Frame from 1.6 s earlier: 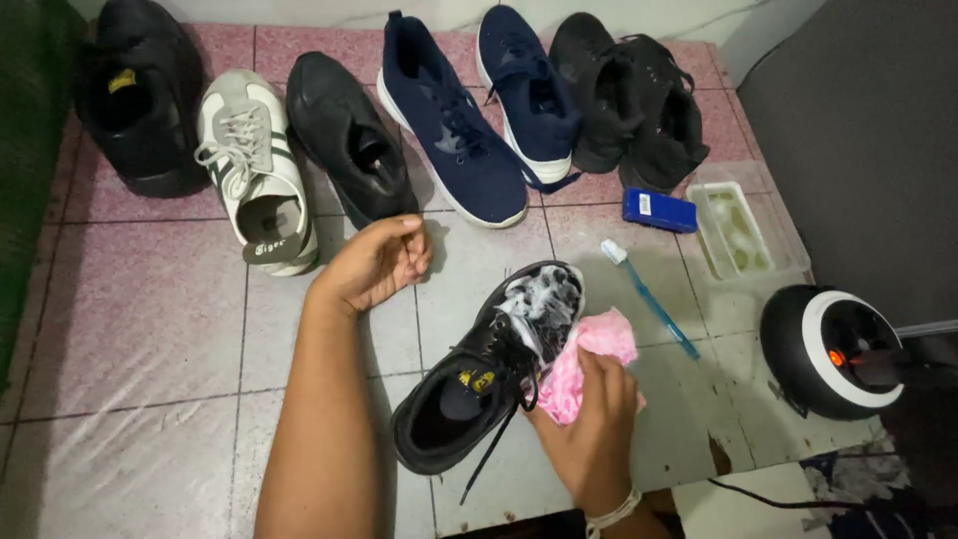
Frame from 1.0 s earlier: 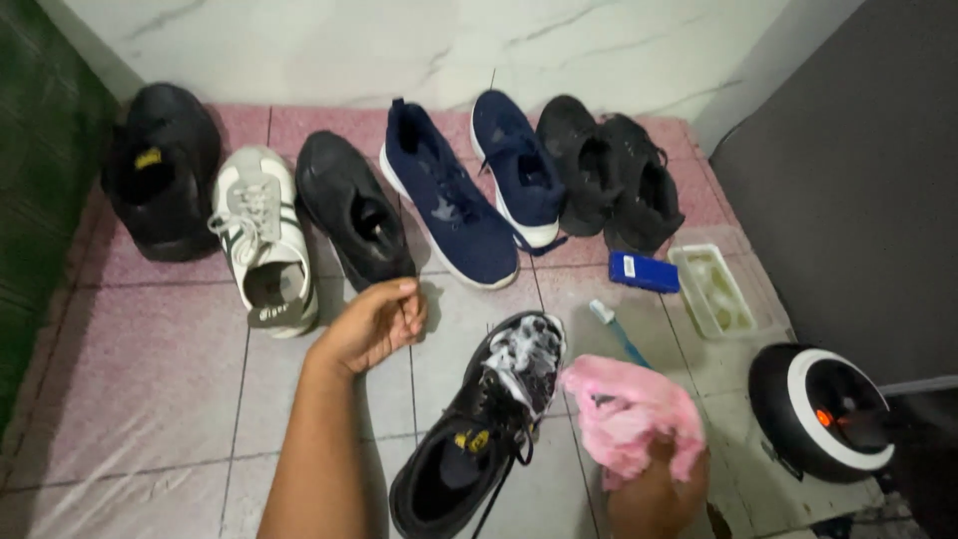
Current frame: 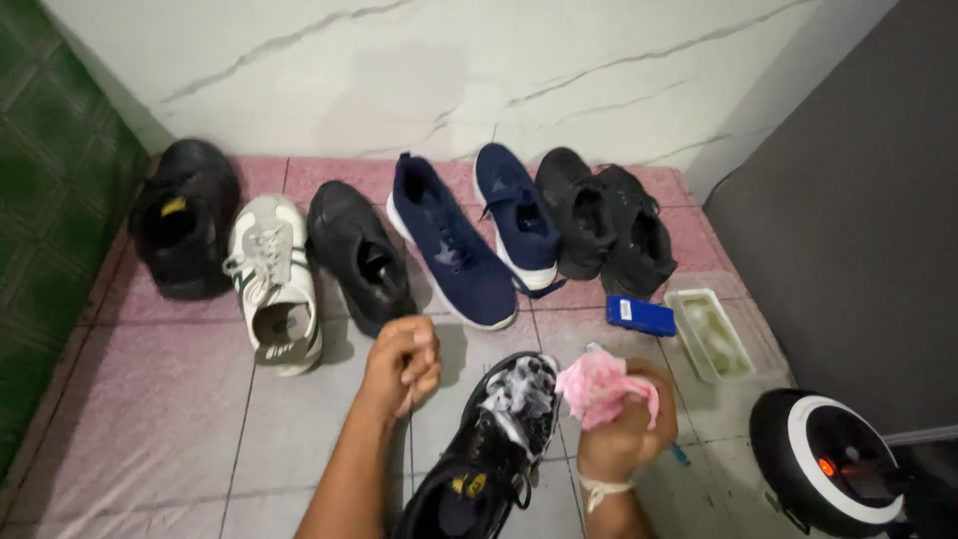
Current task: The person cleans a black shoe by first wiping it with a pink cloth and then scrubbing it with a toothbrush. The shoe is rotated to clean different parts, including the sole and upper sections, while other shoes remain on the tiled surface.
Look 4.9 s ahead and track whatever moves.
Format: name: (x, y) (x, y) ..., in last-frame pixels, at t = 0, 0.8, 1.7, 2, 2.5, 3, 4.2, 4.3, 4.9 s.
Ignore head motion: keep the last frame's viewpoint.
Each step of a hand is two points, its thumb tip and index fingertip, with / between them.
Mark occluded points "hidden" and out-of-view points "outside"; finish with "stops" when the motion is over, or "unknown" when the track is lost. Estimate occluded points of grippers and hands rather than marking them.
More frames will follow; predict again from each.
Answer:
black leather lace-up shoe: (484, 454) (484, 454) (477, 472) (479, 465) (471, 471) (463, 482) stops
pink patterned cloth: (602, 389) (530, 361) (486, 407) (537, 379) (504, 400) (523, 422) (533, 469) (547, 435) outside
left hand: (431, 336)/(433, 359) (457, 326)/(474, 322) (468, 308)/(503, 316) (473, 310)/(504, 324) (512, 352)/(518, 337) (513, 365)/(514, 343) (509, 361)/(507, 351) (508, 360)/(505, 350) (495, 352)/(484, 340)
right hand: (641, 422)/(638, 425) (538, 368)/(534, 339) (454, 395)/(457, 394) (536, 340)/(529, 365) (502, 401)/(504, 361) (517, 418)/(511, 409) (554, 443)/(524, 460) (573, 420)/(542, 441) (572, 533)/(566, 516)

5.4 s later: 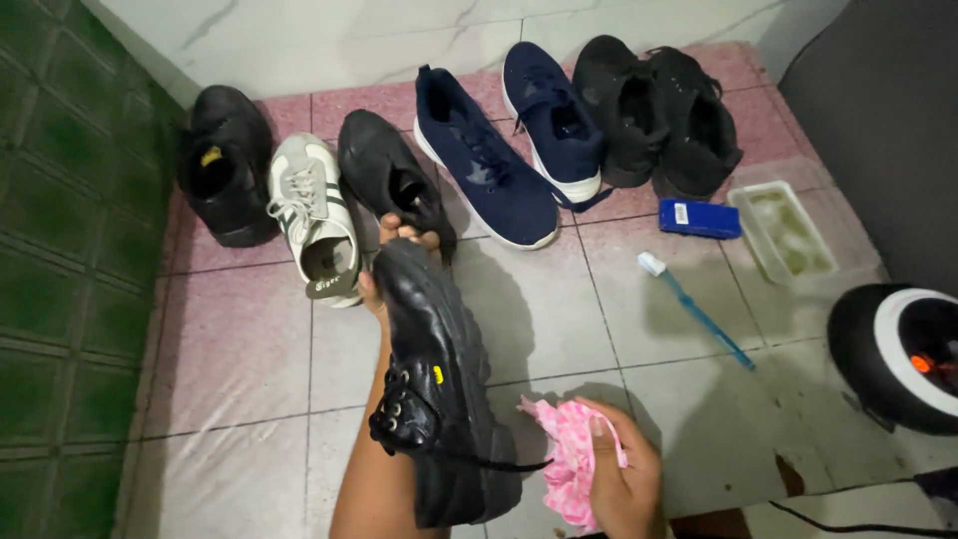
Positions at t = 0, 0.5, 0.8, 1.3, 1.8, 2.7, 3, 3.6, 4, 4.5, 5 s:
black leather lace-up shoe: (442, 389) (518, 394) (519, 393) (527, 403) (524, 397) (510, 399) (474, 371) (461, 360) (529, 368) (552, 378) (553, 376)
pink patterned cloth: (572, 457) (583, 469) (586, 470) (591, 474) (634, 380) (618, 406) (646, 377) (632, 375) (652, 314) (553, 268) (554, 268)
left hand: (386, 265)/(413, 220) (467, 307)/(533, 254) (476, 294)/(546, 239) (509, 312)/(571, 252) (505, 301)/(538, 249) (510, 265)/(546, 269) (423, 263)/(512, 222) (394, 277)/(490, 214) (480, 254)/(519, 233) (517, 267)/(543, 241) (515, 266)/(545, 240)
right hand: (597, 420)/(577, 404) (563, 445)/(570, 405) (556, 448)/(572, 404) (559, 455)/(583, 417) (644, 349)/(637, 344) (609, 404)/(591, 407) (684, 337)/(662, 305) (670, 305)/(652, 294) (671, 286)/(671, 239) (544, 276)/(530, 264) (543, 274)/(525, 270)

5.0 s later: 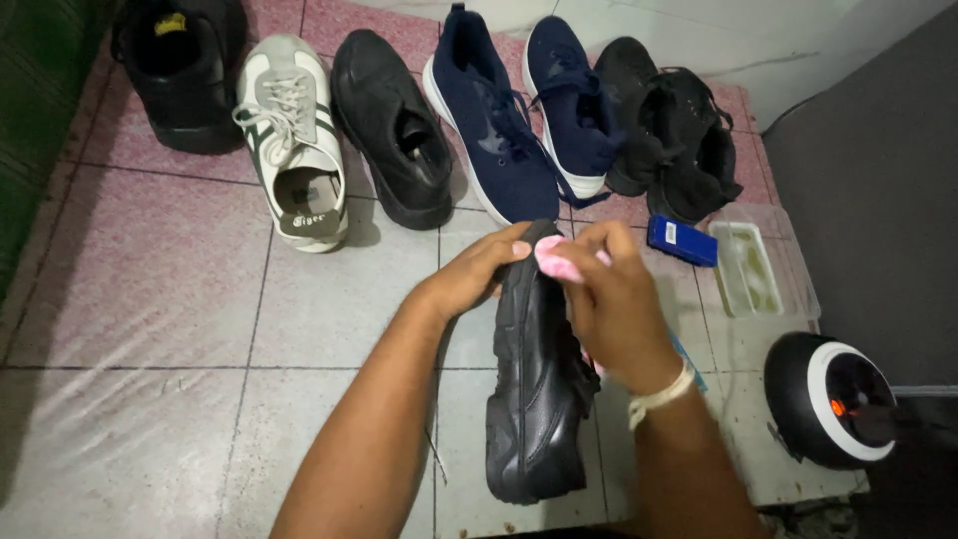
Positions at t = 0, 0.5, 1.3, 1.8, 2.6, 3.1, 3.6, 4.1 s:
black leather lace-up shoe: (536, 368) (530, 366) (533, 350) (524, 357) (508, 351) (504, 352) (464, 336) (476, 346)
pink patterned cloth: (561, 259) (551, 269) (546, 378) (599, 332) stops
blue toothbrush: (683, 356) (683, 356) (683, 356) (683, 356) (776, 338) (820, 379) (829, 403) (819, 431)
left hand: (525, 248)/(551, 228) (525, 245)/(554, 231) (543, 249)/(554, 253) (508, 237)/(521, 250) (490, 233)/(513, 219) (502, 219)/(511, 223) (433, 256)/(434, 236) (436, 285)/(438, 253)
right hand: (561, 263)/(544, 254) (563, 273)/(543, 267) (550, 386)/(540, 384) (657, 357)/(681, 317) (712, 350)/(717, 344) (705, 352)/(704, 345) (702, 359)/(704, 351) (701, 377)/(702, 369)

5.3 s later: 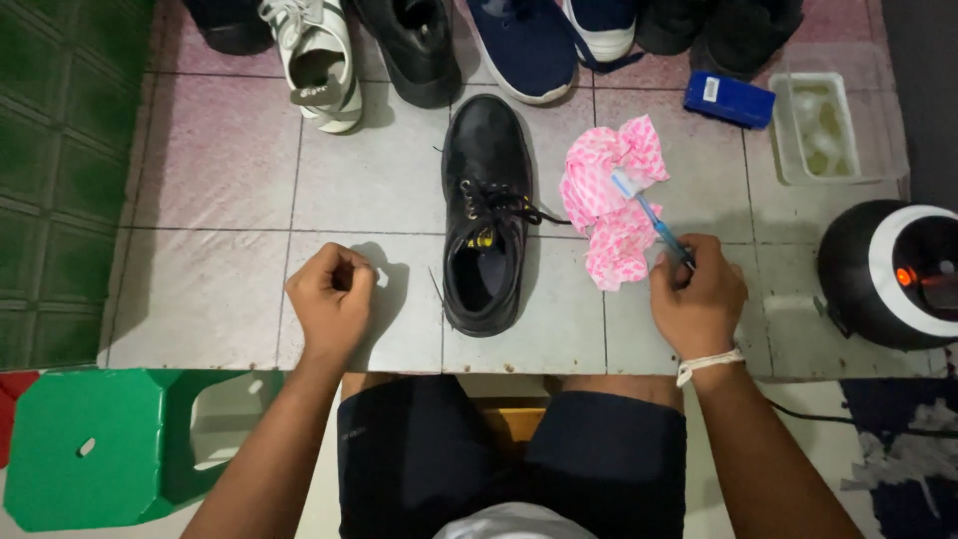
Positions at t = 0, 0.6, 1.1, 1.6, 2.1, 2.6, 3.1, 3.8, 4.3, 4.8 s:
black leather lace-up shoe: (485, 214) (485, 214) (485, 214) (485, 214) (485, 214) (485, 214) (485, 214) (485, 214) (484, 220) (464, 178)
blue toothbrush: (659, 226) (658, 225) (659, 225) (659, 227) (656, 230) (703, 223) (702, 218) (694, 225) (676, 230) (680, 227)
left hand: (361, 265)/(366, 273) (361, 266)/(365, 274) (359, 270)/(364, 276) (359, 270)/(363, 274) (354, 271)/(360, 273) (356, 271)/(362, 275) (365, 272)/(372, 277) (387, 275)/(377, 275) (512, 311)/(443, 248) (415, 230)/(413, 188)
right hand: (663, 261)/(680, 250) (666, 262)/(681, 250) (671, 262)/(683, 249) (671, 263)/(684, 249) (671, 259)/(685, 248) (713, 261)/(717, 251) (713, 255)/(712, 240) (724, 254)/(711, 245) (703, 250)/(695, 244) (704, 248)/(697, 242)

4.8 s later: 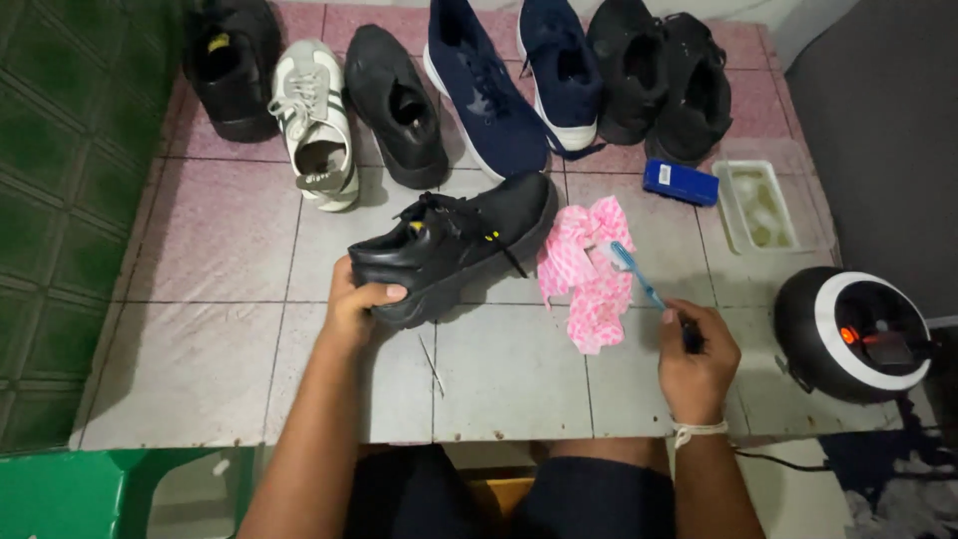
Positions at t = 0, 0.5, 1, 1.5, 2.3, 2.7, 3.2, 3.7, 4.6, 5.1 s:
blue toothbrush: (651, 290) (555, 302) (514, 284) (528, 268) (530, 282) (539, 275) (547, 283) (546, 278) (487, 328) (482, 334)
left hand: (410, 297)/(409, 258) (407, 282)/(387, 232) (404, 275)/(389, 232) (401, 274)/(391, 234) (397, 269)/(387, 238) (397, 278)/(389, 247) stops
right hand: (674, 309)/(667, 304) (579, 322)/(568, 312) (546, 311)/(533, 301) (549, 301)/(537, 292) (548, 319)/(539, 323) (565, 315)/(555, 305) (571, 322)/(563, 309) (574, 319)/(561, 305) (528, 343)/(514, 344) (522, 347)/(526, 366)

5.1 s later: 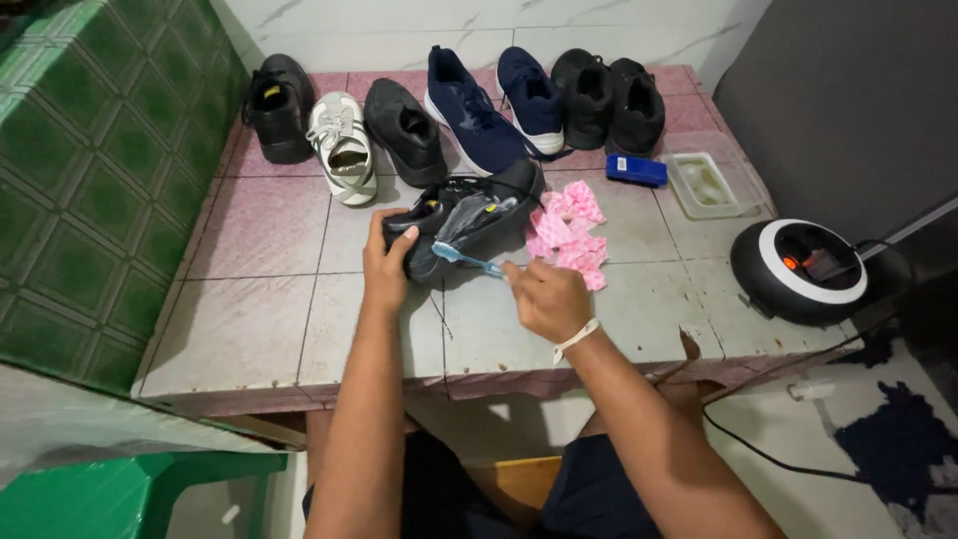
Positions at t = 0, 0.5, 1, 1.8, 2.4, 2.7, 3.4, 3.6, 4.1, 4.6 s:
blue toothbrush: (482, 265) (502, 251) (499, 256) (520, 238) (535, 225) (507, 243) (540, 219) (518, 234) (514, 237) (500, 239)
right hand: (515, 272)/(520, 291) (528, 266)/(518, 268) (527, 271)/(519, 275) (555, 261)/(548, 267) (560, 253)/(554, 259) (537, 265)/(527, 271) (560, 251)/(554, 247) (545, 252)/(543, 267) (536, 256)/(533, 266) (528, 259)/(523, 271)

